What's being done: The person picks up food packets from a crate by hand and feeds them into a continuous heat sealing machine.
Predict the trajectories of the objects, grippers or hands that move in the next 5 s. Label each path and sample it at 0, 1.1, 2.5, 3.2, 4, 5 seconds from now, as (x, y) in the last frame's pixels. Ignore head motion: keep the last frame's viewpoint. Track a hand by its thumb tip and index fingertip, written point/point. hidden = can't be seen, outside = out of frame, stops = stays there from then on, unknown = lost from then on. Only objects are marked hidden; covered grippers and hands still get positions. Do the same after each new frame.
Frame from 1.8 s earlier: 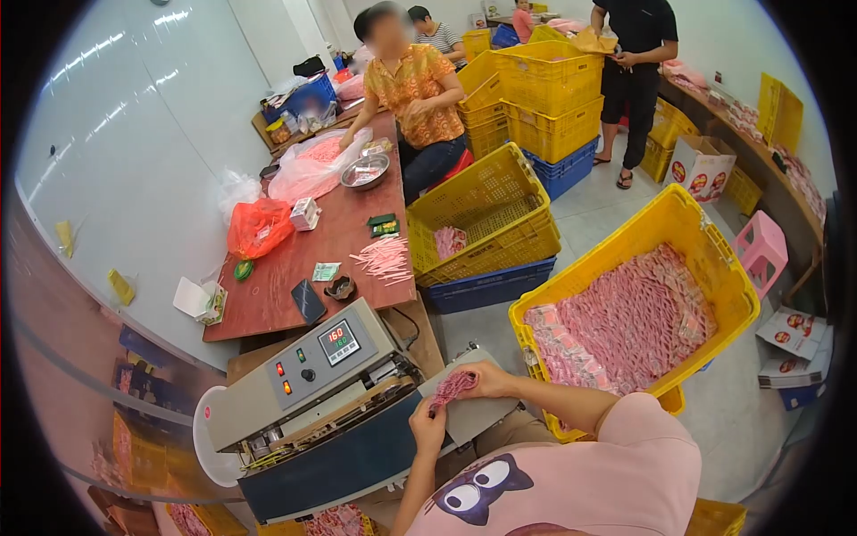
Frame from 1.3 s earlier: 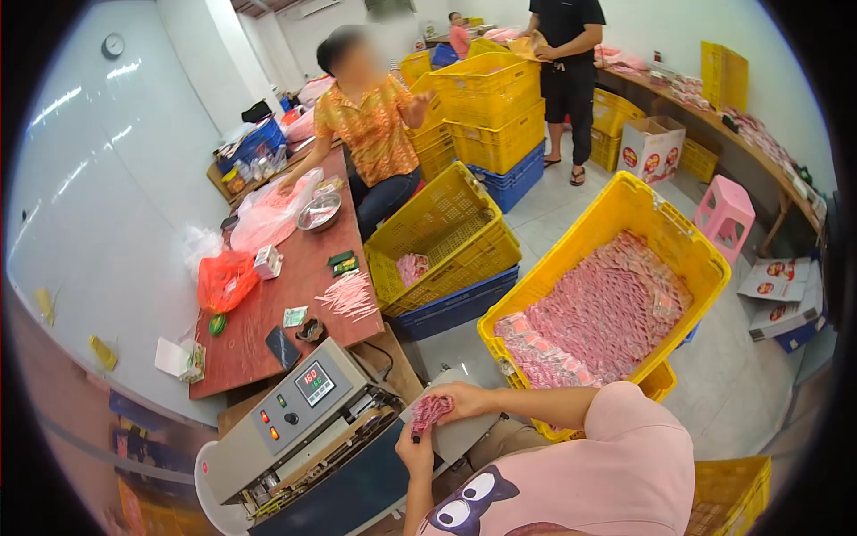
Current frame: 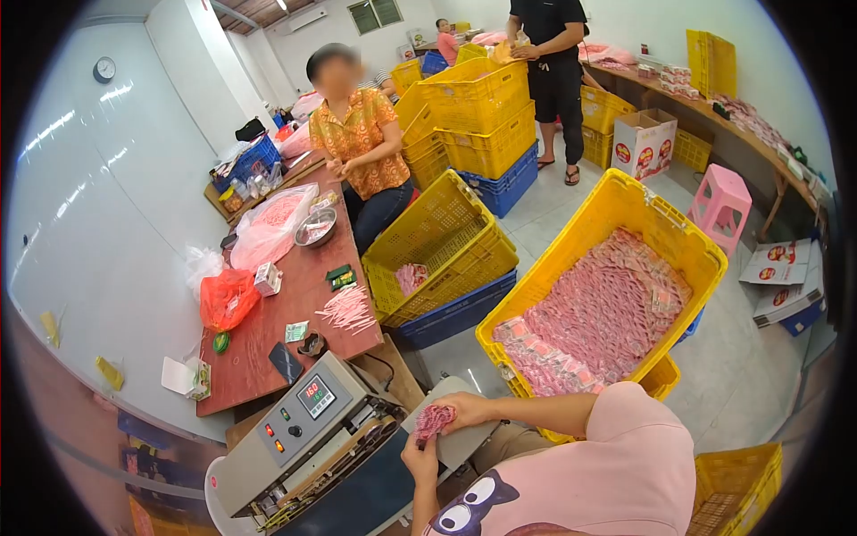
red and white food packet: hidden hidden (401, 429) (337, 484) (337, 484) hidden
red and white food packet: hidden hidden hidden hidden (396, 440) (305, 513)
left hand: (433, 432)/(426, 428) (434, 436)/(428, 432) (399, 436)/(400, 437) (418, 432)/(414, 439) (383, 449)/(386, 449) (398, 433)/(400, 432)
right hand: (445, 437)/(430, 417) (447, 432)/(430, 415) (428, 415)/(422, 406) (431, 428)/(417, 412) (429, 422)/(424, 413) (425, 419)/(419, 409)

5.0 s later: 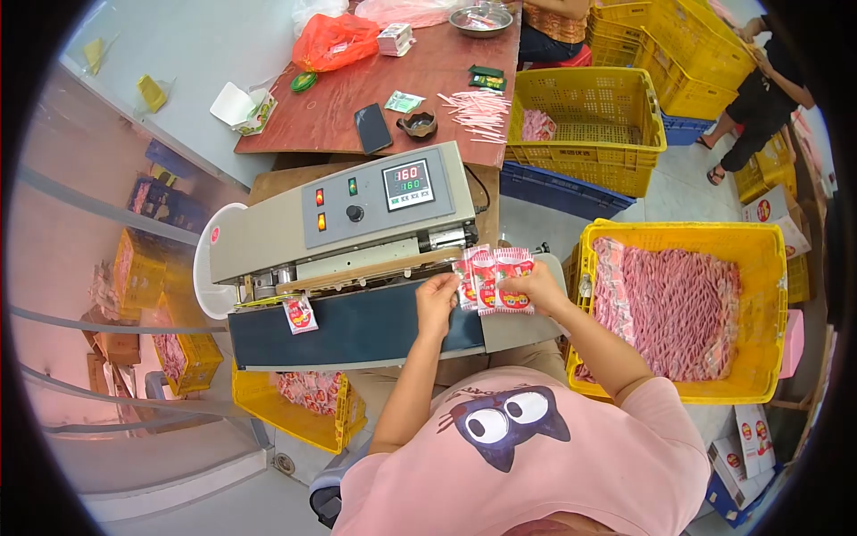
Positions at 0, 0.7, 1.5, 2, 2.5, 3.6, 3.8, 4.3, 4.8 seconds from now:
red and white food packet: (466, 279) (252, 323) (252, 323) (252, 323) hidden hidden hidden hidden hidden
red and white food packet: hidden (471, 283) (346, 304) (346, 304) (346, 304) hidden hidden hidden hidden
red and white food packet: hidden hidden (456, 283) (375, 298) (375, 298) hidden hidden hidden hidden
red and white food packet: hidden hidden hidden hidden (457, 284) (288, 316) (288, 316) (288, 316) hidden
red and white food packet: hidden hidden hidden hidden hidden (421, 291) (318, 312) stops
red and white food packet: hidden hidden hidden hidden hidden hidden hidden (436, 287) (357, 301)
left hand: (457, 276)/(458, 276) (460, 281)/(461, 284) (439, 281)/(440, 280) (483, 287)/(483, 283) (438, 282)/(440, 280) (392, 292)/(393, 292) (460, 286)/(460, 285) (417, 290)/(418, 289) (353, 321)/(355, 319)
right hand: (500, 285)/(499, 268) (493, 282)/(488, 267) (492, 280)/(490, 268) (501, 286)/(500, 267) (499, 283)/(494, 273) (496, 277)/(494, 270) (490, 277)/(489, 267) (531, 294)/(524, 292) (616, 269)/(628, 266)

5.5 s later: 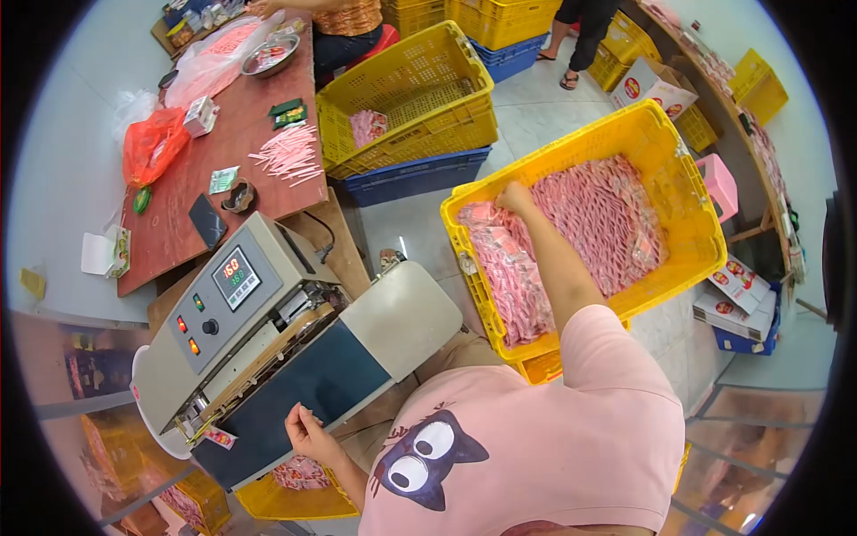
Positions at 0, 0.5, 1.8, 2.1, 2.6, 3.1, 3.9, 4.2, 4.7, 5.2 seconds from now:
stack of pink food packets: hidden hidden hidden hidden hidden hidden hidden hidden (498, 231) (521, 216)
left hand: (301, 410)/(300, 406) (317, 406)/(318, 403) (318, 400)/(317, 397) (332, 449)/(328, 428) outside outside/(359, 515) (251, 466)/(266, 395) (280, 431)/(295, 392) (318, 421)/(322, 390) (390, 383)/(376, 358)
right hand: (498, 199)/(503, 201) (460, 217)/(468, 213) (474, 210)/(474, 212) (487, 207)/(490, 201) (507, 233)/(510, 229) (521, 203)/(534, 208) (493, 248)/(509, 237) (488, 252)/(498, 231) (503, 230)/(510, 206) (523, 212)/(522, 192)

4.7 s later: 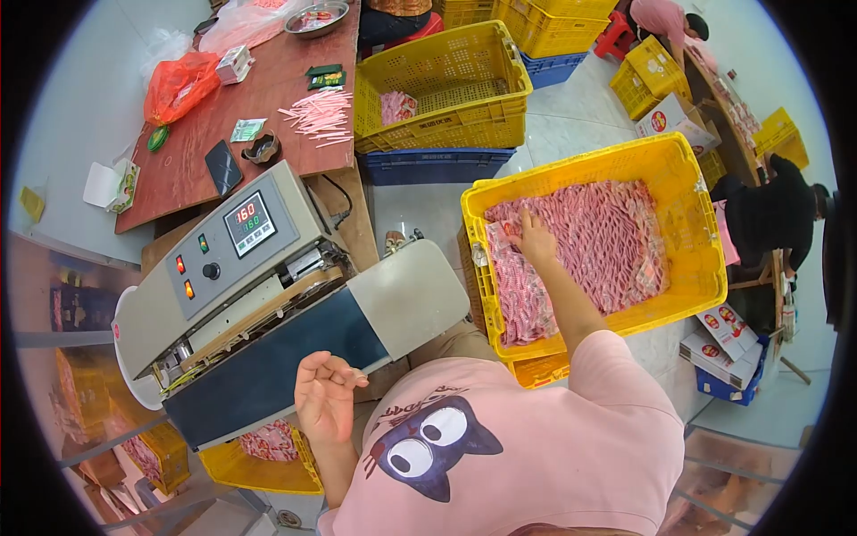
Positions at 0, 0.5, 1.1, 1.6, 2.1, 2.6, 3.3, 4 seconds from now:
stack of pink food packets: (512, 230) (539, 219) (397, 315) (396, 308) (388, 294) (382, 286) stops
left hand: (314, 387)/(323, 355) (393, 358)/(382, 330) (406, 326)/(390, 292) (389, 322)/(374, 296) (391, 316)/(375, 298) (350, 298)/(357, 296) (314, 320)/(318, 319) (336, 306)/(338, 305)
right hand: (517, 230)/(527, 209) (541, 215)/(544, 197) (415, 337)/(421, 212) (403, 317)/(384, 289) (402, 314)/(381, 283) (388, 301)/(378, 282) (383, 294)/(374, 278) (379, 296)/(367, 278)

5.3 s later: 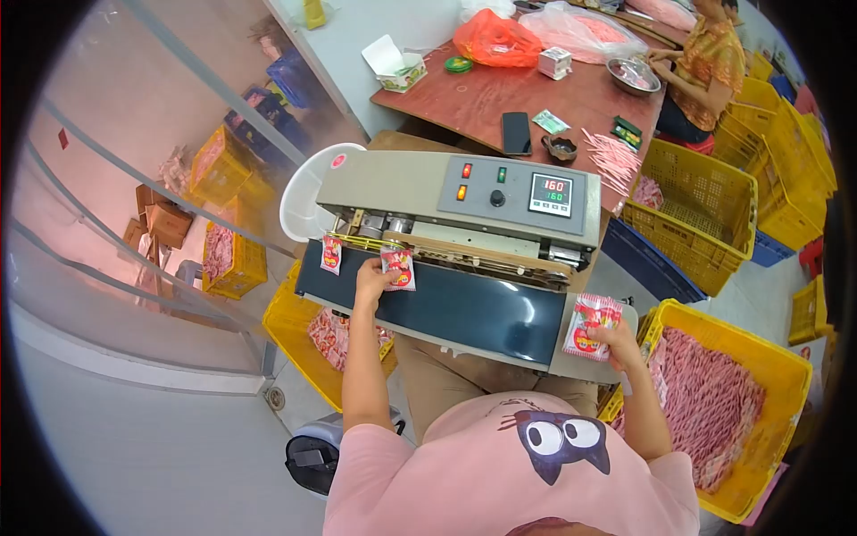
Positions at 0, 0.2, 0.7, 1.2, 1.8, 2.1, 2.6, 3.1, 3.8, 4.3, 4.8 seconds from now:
stack of pink food packets: (592, 327) (582, 336) (566, 359) (584, 332) (585, 311) (592, 313) (590, 310) (585, 306) (579, 309) (580, 314) hidden
red and white food packet: (398, 268) (376, 275) (564, 313) (553, 296) (464, 280) (464, 280) (464, 280) (464, 280) hidden hidden hidden
red and white food packet: hidden hidden hidden hidden hidden (526, 298) (454, 277) (454, 277) (454, 277) hidden hidden
red and white food packet: hidden hidden hidden hidden hidden hidden (616, 283) (455, 246) (455, 246) (455, 246) hidden
red and white food packet: hidden hidden hidden hidden hidden hidden hidden (613, 292) (474, 260) stops
left hand: (398, 270)/(387, 262) (380, 276)/(377, 275) (550, 329)/(551, 324) (548, 302)/(546, 296) (555, 300)/(555, 300) (510, 291)/(509, 291) (530, 297)/(531, 298) (559, 296)/(560, 297) (557, 299)/(557, 299) (533, 303)/(529, 304) (504, 295)/(504, 292)
right hand: (589, 332)/(589, 314) (577, 343)/(578, 325) (561, 375)/(561, 350) (577, 341)/(576, 324) (581, 316)/(582, 301) (583, 317)/(585, 303) (585, 307)/(582, 297) (582, 307)/(582, 294) (578, 307)/(579, 296) (573, 311)/(574, 302) (605, 340)/(601, 333)

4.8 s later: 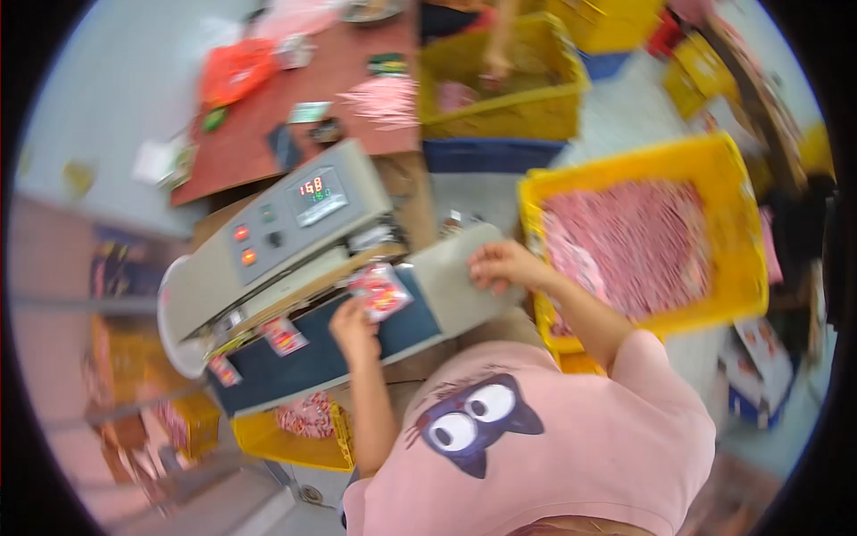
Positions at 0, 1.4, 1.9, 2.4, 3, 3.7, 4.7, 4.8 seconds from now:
stack of pink food packets: hidden hidden hidden (594, 288) (590, 260) (466, 266) (441, 260) (443, 260)
red and white food packet: (380, 289) (249, 370) hidden hidden hidden hidden hidden hidden
left hand: (361, 300)/(361, 296) (390, 323)/(391, 322) (389, 324)/(390, 324) (391, 327)/(392, 326) (490, 307)/(471, 251) (467, 280)/(448, 246) (434, 279)/(428, 272) (415, 278)/(416, 276)
right hand: (477, 271)/(471, 265) (565, 290)/(597, 275) (593, 291)/(611, 274) (602, 289)/(606, 273) (595, 266)/(582, 240) (475, 283)/(468, 221) (449, 283)/(443, 254) (451, 275)/(445, 250)

